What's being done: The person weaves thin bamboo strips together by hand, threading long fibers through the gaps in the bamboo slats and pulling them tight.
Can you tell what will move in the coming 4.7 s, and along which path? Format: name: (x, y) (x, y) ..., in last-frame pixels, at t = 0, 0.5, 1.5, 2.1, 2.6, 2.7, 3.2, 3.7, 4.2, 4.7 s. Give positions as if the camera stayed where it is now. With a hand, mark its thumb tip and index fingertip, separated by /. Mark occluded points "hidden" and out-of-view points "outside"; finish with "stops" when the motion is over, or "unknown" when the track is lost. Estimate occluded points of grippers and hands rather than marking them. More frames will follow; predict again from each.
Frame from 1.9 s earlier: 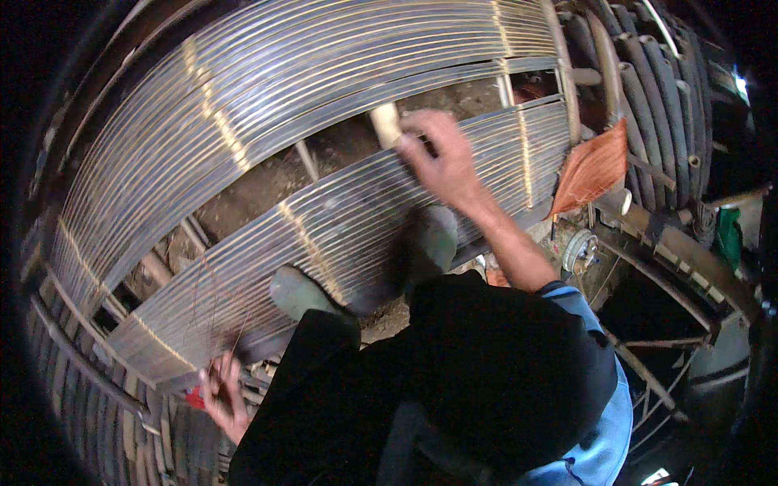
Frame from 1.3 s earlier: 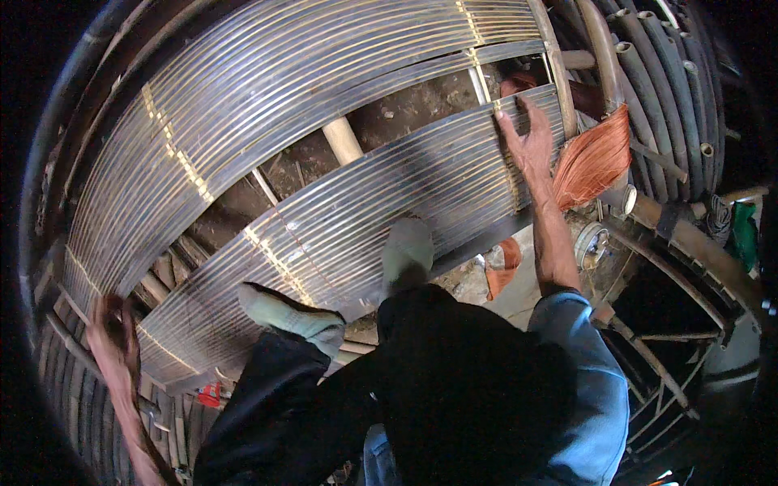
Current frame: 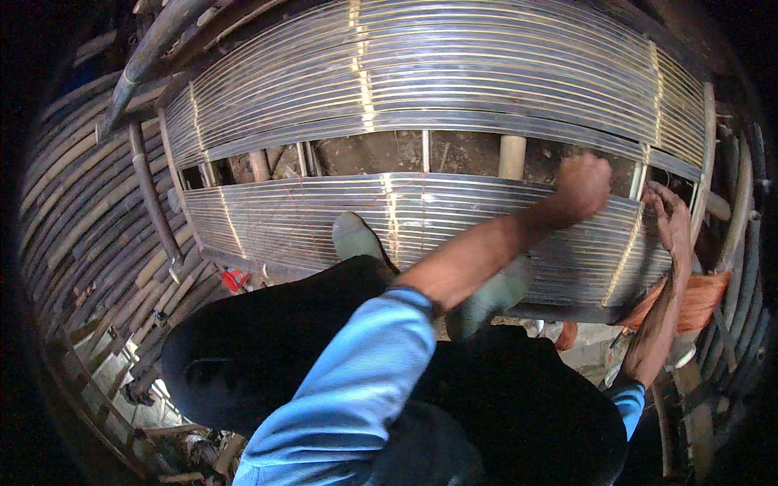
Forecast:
thin orange binding fiber: (629, 209) (622, 178) (554, 137) (306, 266) (414, 252) (447, 247) (630, 222) (626, 203) (635, 200) (642, 187)
left hand: (597, 181)/(591, 180) (634, 190)/(630, 182) (503, 86)/(501, 70) (103, 208)/(97, 198) (168, 192)/(165, 166) (245, 164)/(257, 129) (624, 183)/(618, 166) (618, 193)/(611, 198) (622, 200)/(615, 194) (623, 202)/(611, 201)
right hand: (656, 193)/(655, 181) (639, 184)/(636, 182) (640, 348)/(632, 346) (579, 320)/(577, 317) (617, 273)/(629, 265) (633, 238)/(656, 232) (633, 227)/(633, 233) (634, 214)/(626, 232) (683, 205)/(670, 207) (674, 162)/(662, 170)

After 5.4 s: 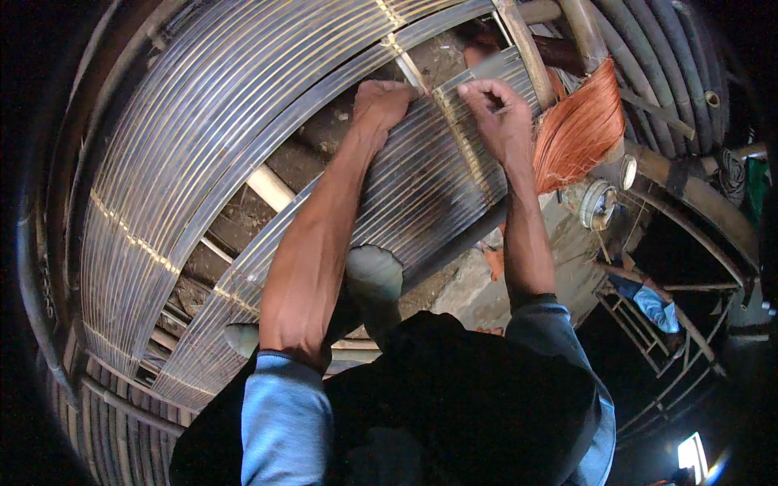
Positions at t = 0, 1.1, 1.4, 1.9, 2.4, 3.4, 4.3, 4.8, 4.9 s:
thin orange binding fiber: (440, 92) (466, 81) (460, 95) (470, 91) (451, 93) (440, 89) (440, 93) (437, 95) (433, 98)
left hand: (418, 91)/(421, 97) (452, 89)/(454, 84) (456, 98)/(456, 96) (451, 97)/(454, 93) (443, 95)/(448, 89) (434, 90)/(427, 73) (428, 92)/(432, 93) (429, 99)/(427, 97) (420, 102)/(420, 101)
right hand: (464, 91)/(469, 96) (468, 90)/(469, 71) (470, 106)/(461, 78) (484, 87)/(478, 91) (452, 101)/(446, 97) (448, 92)/(451, 85) (445, 91)/(442, 85) (464, 82)/(455, 81) (469, 84)/(458, 82)

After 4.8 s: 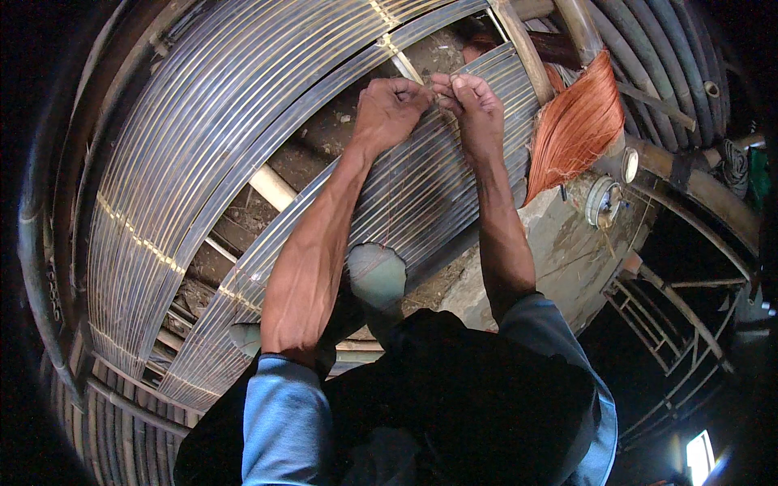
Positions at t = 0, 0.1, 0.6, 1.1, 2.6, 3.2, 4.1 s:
thin orange binding fiber: (432, 92) (428, 96) (432, 128) (427, 102) (427, 95) (469, 125) (426, 103)
left hand: (424, 97)/(423, 95) (415, 100)/(415, 100) (418, 128)/(428, 129) (419, 104)/(416, 109) (417, 98)/(415, 94) (399, 142)/(364, 127) (362, 166)/(350, 150)
right hand: (458, 78)/(449, 78) (462, 79)/(452, 79) (457, 121)/(448, 121) (436, 97)/(438, 89) (455, 95)/(446, 95) (488, 134)/(506, 128) (423, 111)/(429, 115)

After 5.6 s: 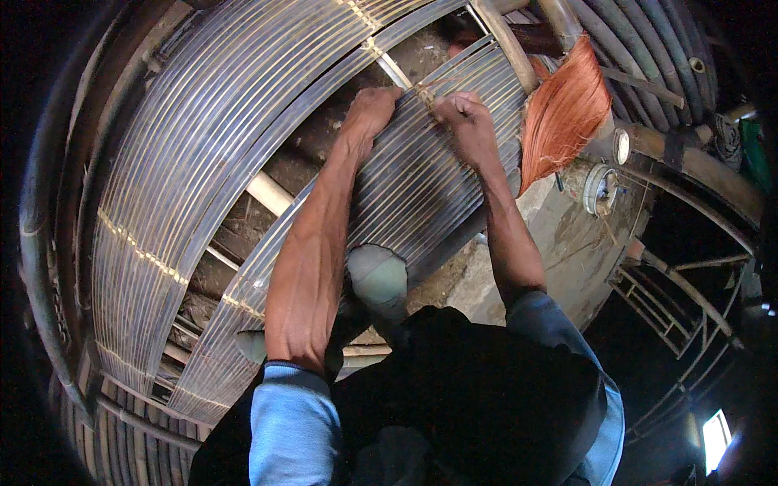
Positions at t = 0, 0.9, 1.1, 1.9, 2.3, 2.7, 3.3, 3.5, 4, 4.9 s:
thin orange binding fiber: (423, 97) (433, 107) (429, 115) (433, 149) (435, 165) (435, 165) (435, 165) (435, 165) (437, 111) hidden
long thin dark bamboo strip: (252, 176) (252, 176) (252, 176) (268, 144) (255, 166) (274, 182) (280, 210) (282, 206) (286, 200) (274, 211)
long thin dark bamboo strip: (248, 173) (248, 173) (248, 173) (266, 138) (255, 158) (268, 171) (260, 178) (260, 178) (267, 165) (262, 156)
left hand: (396, 92)/(407, 101) (402, 98)/(393, 107) (399, 98)/(390, 106) (280, 156)/(269, 148) (264, 181)/(250, 162) (247, 218)/(253, 196) (270, 219)/(263, 223) (278, 210)/(269, 213) (290, 196)/(276, 175) (261, 153)/(271, 155)
right hand: (439, 105)/(440, 105) (471, 85)/(456, 122) (467, 97)/(457, 133) (388, 101)/(395, 95) (422, 47)/(419, 29) (429, 51)/(434, 29) (426, 65)/(436, 58) (434, 59)/(444, 54) (418, 113)/(438, 104) (480, 20)/(469, 5)

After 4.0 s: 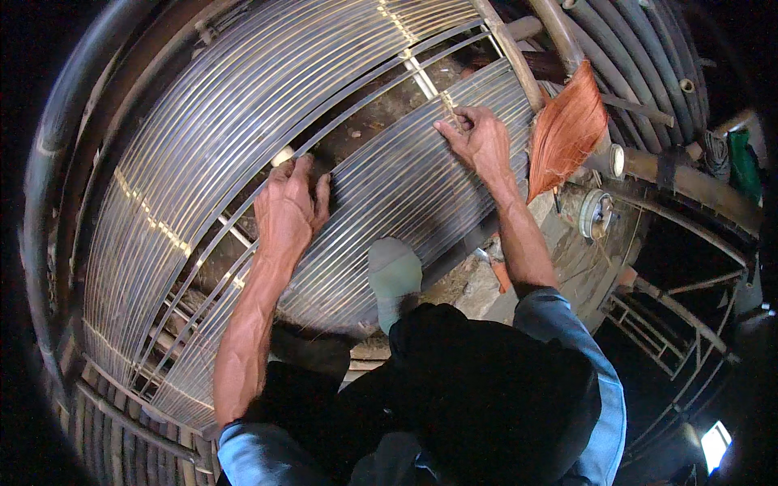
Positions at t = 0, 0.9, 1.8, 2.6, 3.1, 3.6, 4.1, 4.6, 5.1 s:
thin orange binding fiber: (456, 122) hidden (434, 99) (333, 121) (455, 120) (439, 118) (431, 115) (427, 120) (434, 118)
long thin dark bamboo strip: (299, 152) (304, 135) (283, 156) stops
left hand: (319, 183)/(307, 162) (300, 136)/(307, 140) (428, 89)/(421, 74) (102, 334)/(92, 323) (238, 248)/(239, 223) (418, 97)/(400, 112) (417, 102)/(418, 105) (419, 98)/(408, 107) (421, 103)/(425, 111)
right hand: (440, 121)/(456, 116) (502, 42)/(492, 29) (443, 81)/(442, 77) (510, 201)/(510, 205) (460, 130)/(471, 116) (445, 122)/(449, 125) (440, 124)/(447, 117) (434, 123)/(438, 125) (438, 130)/(440, 128)

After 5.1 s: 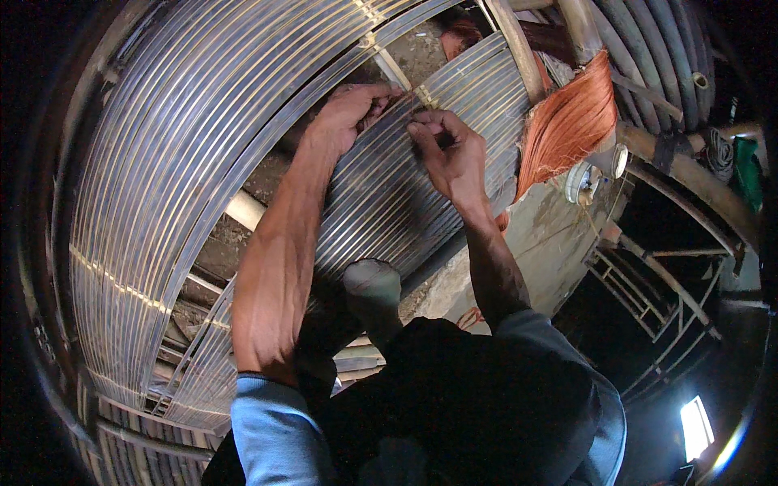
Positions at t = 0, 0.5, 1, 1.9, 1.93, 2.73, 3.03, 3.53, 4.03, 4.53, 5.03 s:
thin orange binding fiber: (410, 107) (412, 106) (425, 112) (432, 103) (430, 104) (430, 114) hidden hidden hidden hidden hidden
long thin dark bamboo strip: (250, 249) (250, 249) (250, 249) (250, 249) (250, 249) (250, 249) (250, 249) (257, 246) (259, 248) (279, 208) (283, 201)
left hand: (393, 90)/(399, 99) (386, 80)/(394, 85) (379, 78)/(388, 82) (387, 75)/(393, 82) (387, 75)/(392, 82) (369, 91)/(360, 86) (251, 227)/(247, 198) (245, 310)/(229, 310) (234, 318)/(235, 317) (170, 443)/(176, 439) (196, 316)/(189, 302)
right hand: (414, 129)/(417, 126) (417, 125)/(420, 119) (437, 133)/(446, 153) (466, 110)/(468, 139) (476, 103)/(472, 132) (439, 124)/(457, 157) (408, 210)/(434, 207) (225, 269)/(231, 252) (232, 270)/(241, 258) (236, 259)/(251, 242) (228, 244)/(216, 224)

